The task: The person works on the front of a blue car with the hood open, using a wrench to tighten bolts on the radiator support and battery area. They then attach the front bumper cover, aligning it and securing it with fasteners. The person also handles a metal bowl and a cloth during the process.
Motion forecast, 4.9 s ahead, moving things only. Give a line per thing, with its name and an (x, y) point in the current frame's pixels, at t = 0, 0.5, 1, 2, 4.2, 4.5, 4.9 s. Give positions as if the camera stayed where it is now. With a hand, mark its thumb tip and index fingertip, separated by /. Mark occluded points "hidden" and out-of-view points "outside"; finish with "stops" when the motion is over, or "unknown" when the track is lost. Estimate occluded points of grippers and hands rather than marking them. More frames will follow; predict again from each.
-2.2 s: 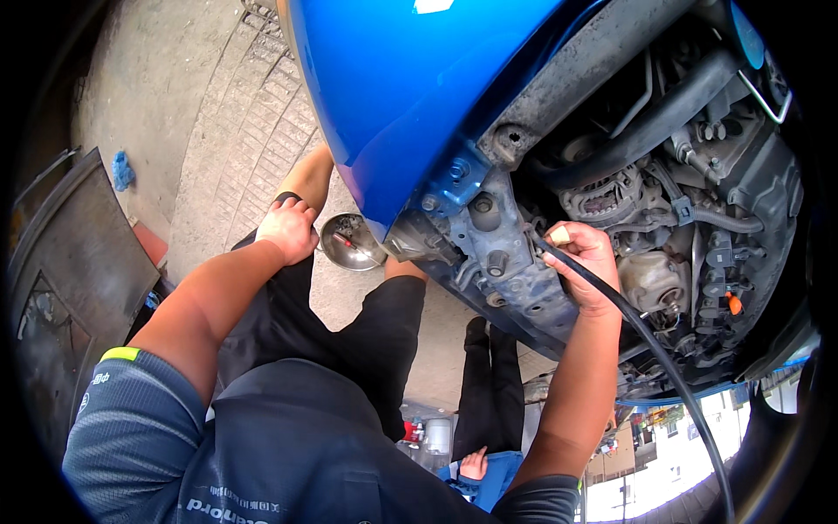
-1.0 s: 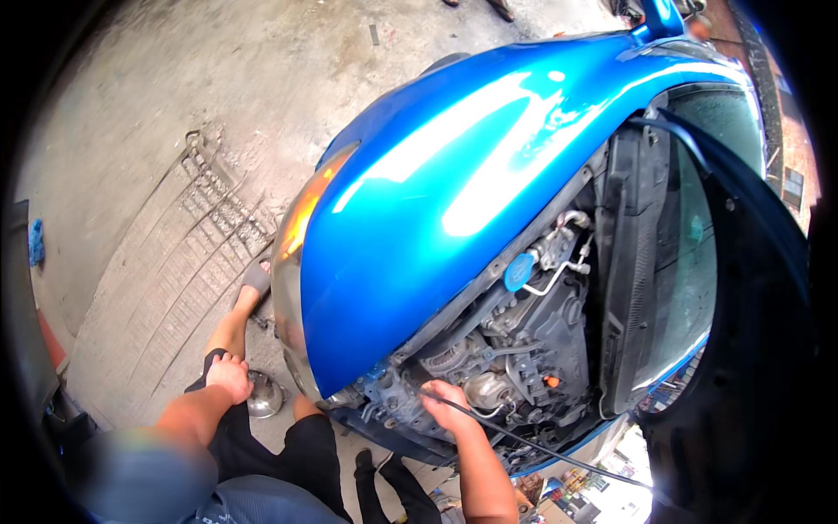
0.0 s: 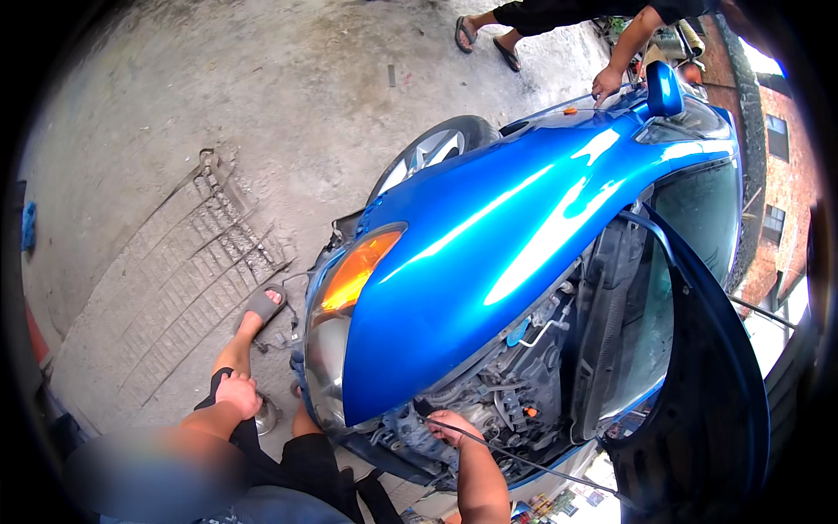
right hand: (426, 420)/(428, 423) (425, 422)/(427, 423) (430, 416)/(428, 415) (416, 420)/(415, 417) (419, 422)/(423, 421) (421, 421)/(420, 419) (414, 419)/(414, 411)

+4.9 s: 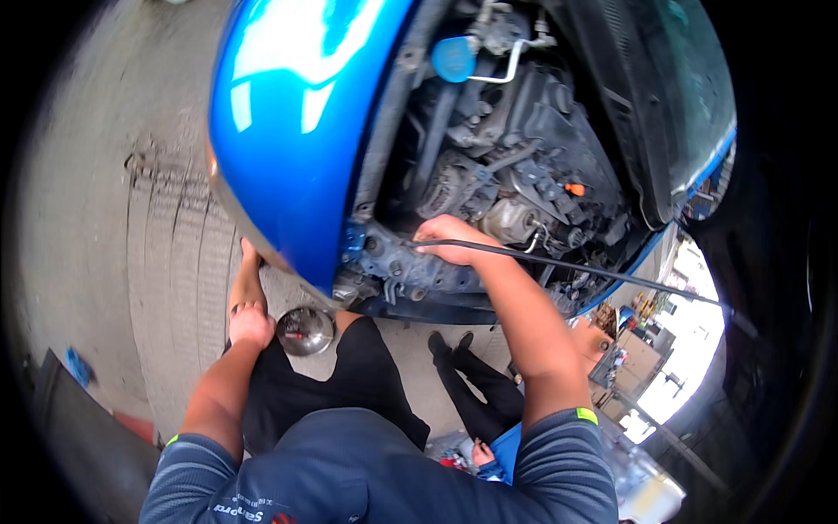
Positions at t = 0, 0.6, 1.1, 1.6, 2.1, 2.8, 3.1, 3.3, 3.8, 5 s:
left hand: (268, 318)/(258, 310) (233, 319)/(226, 301) (173, 277)/(173, 254) (199, 259)/(204, 236) (218, 298)/(218, 274) (229, 362)/(224, 333) (238, 317)/(237, 293) (221, 290)/(220, 265) (152, 252)/(154, 227) (194, 224)/(198, 200)
right hand: (420, 252)/(418, 242) (438, 251)/(439, 243) (378, 409)/(377, 405) (282, 424)/(279, 418) (267, 422)/(263, 416) (306, 438)/(302, 431) (298, 440)/(292, 435) (290, 441)/(284, 436) (255, 437)/(253, 431) (293, 434)/(291, 427)

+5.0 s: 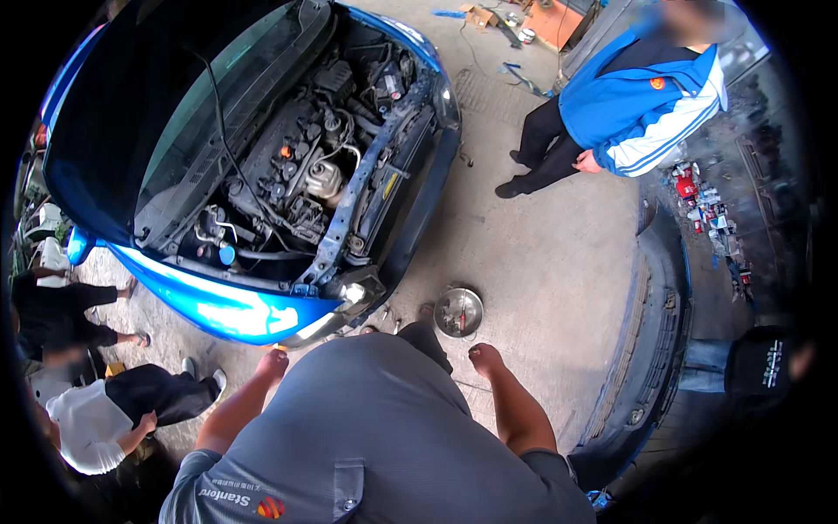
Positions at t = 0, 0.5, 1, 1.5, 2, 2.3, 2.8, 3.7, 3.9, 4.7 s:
left hand: (286, 360)/(284, 357) (282, 362)/(278, 357) (288, 366)/(285, 360) (305, 400)/(301, 397) (327, 400)/(324, 397) (327, 399)/(326, 396) (316, 399)/(314, 396) (334, 305)/(330, 303) (340, 306)/(337, 305) (313, 255)/(314, 253)
right hand: (470, 355)/(470, 353) (470, 341)/(470, 340) (481, 344)/(481, 341) (476, 312)/(475, 308) (456, 262)/(455, 255) (449, 242)/(447, 234) (460, 271)/(456, 259) (502, 252)/(501, 248) (495, 244)/(493, 242) (521, 257)/(520, 256)

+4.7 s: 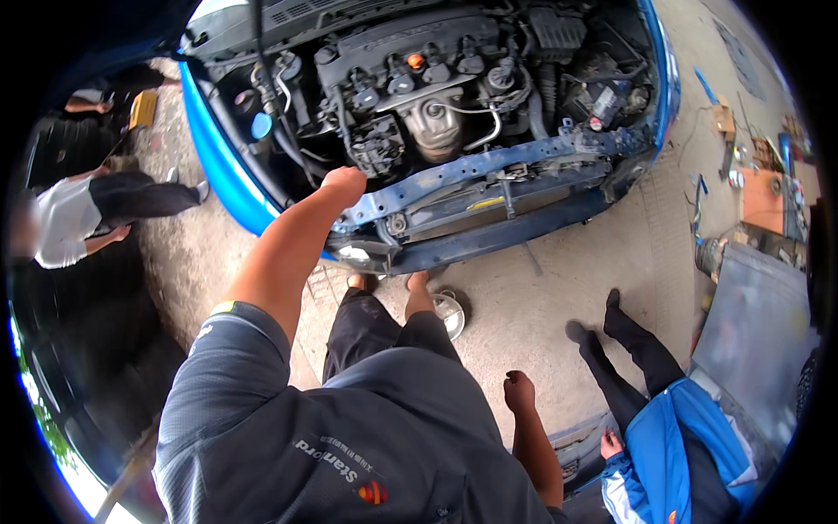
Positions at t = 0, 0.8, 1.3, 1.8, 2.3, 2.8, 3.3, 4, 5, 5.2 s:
small dark metal bolt: (511, 376) (445, 409) (393, 429) (484, 425) (559, 389) (617, 314) (647, 248) (640, 309) (624, 323) (625, 330)
left hand: (351, 191)/(356, 188) (344, 197)/(342, 196) (344, 191)/(347, 188) (334, 192)/(334, 191) (384, 173)/(390, 163) (468, 180)/(470, 169) (570, 175)/(563, 175) (599, 138)/(582, 128) (591, 133)/(576, 121) (594, 137)/(585, 119)
right hand: (508, 381)/(509, 375) (439, 412)/(443, 406) (392, 429)/(393, 425) (477, 430)/(479, 425) (553, 393)/(553, 388) (620, 319)/(619, 313) (648, 251)/(644, 247) (640, 312)/(637, 310) (624, 326)/(620, 323) (624, 332)/(620, 328)

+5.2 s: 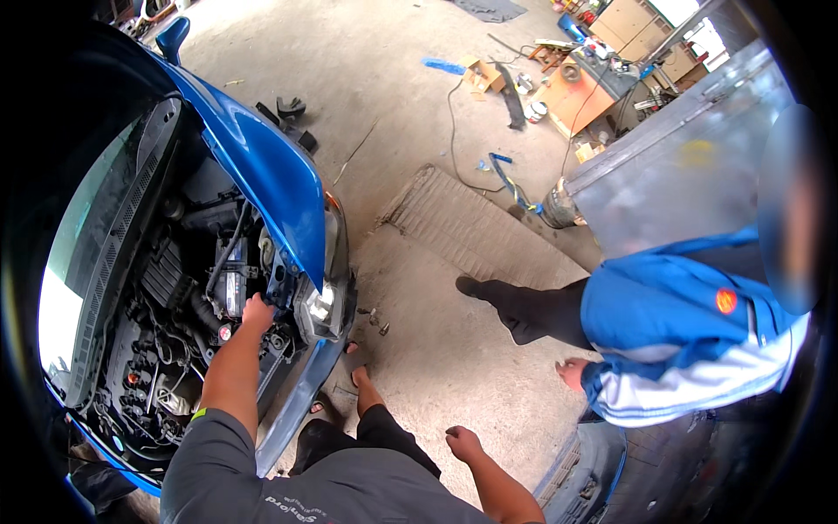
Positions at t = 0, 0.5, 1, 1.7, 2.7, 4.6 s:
small dark metal bolt: (452, 432) (451, 453) (480, 416) (519, 358) hidden hidden
left hand: (273, 308)/(260, 297) (275, 427)/(274, 421) (269, 477)/(266, 472) (307, 441)/(299, 437) (372, 258)/(366, 264) outside
right hand: (448, 437)/(448, 432) (447, 461)/(446, 455) (487, 374)/(484, 368) (518, 363)/(515, 358) (537, 196)/(534, 196) (485, 27)/(485, 30)

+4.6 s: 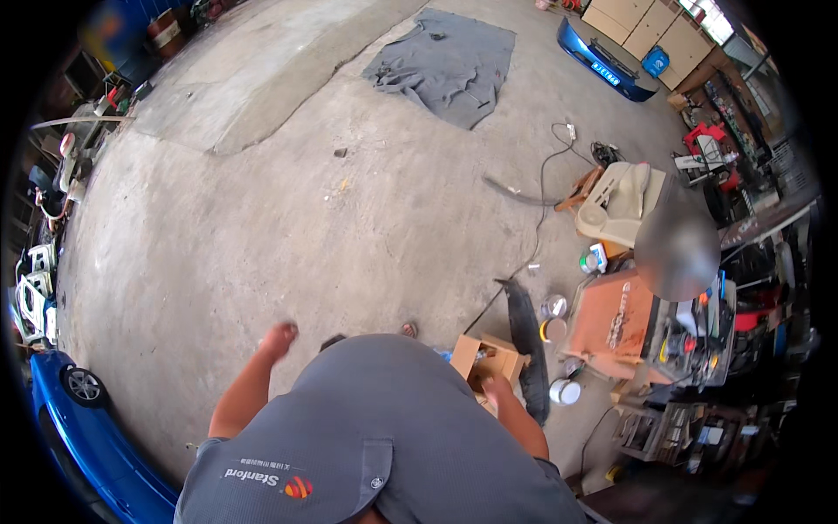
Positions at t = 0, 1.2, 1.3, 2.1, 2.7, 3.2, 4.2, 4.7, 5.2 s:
small dark metal bolt: hidden hidden hidden (515, 50) (489, 60) (486, 76) hidden hidden hidden
left hand: (295, 331)/(293, 328) (406, 124)/(399, 130) (406, 126)/(400, 132) (456, 37)/(453, 42) (492, 60)/(489, 62) (488, 75)/(486, 78) (481, 27)/(478, 31) (517, 86)/(515, 90) (539, 110)/(539, 116)
right hand: (486, 382)/(485, 383) (549, 121)/(550, 126) (550, 112)/(550, 116) (514, 50)/(514, 52) (492, 68)/(492, 69) (479, 69)/(479, 70) (530, 39)/(531, 41) (493, 35)/(490, 35) (458, 44)/(455, 45)

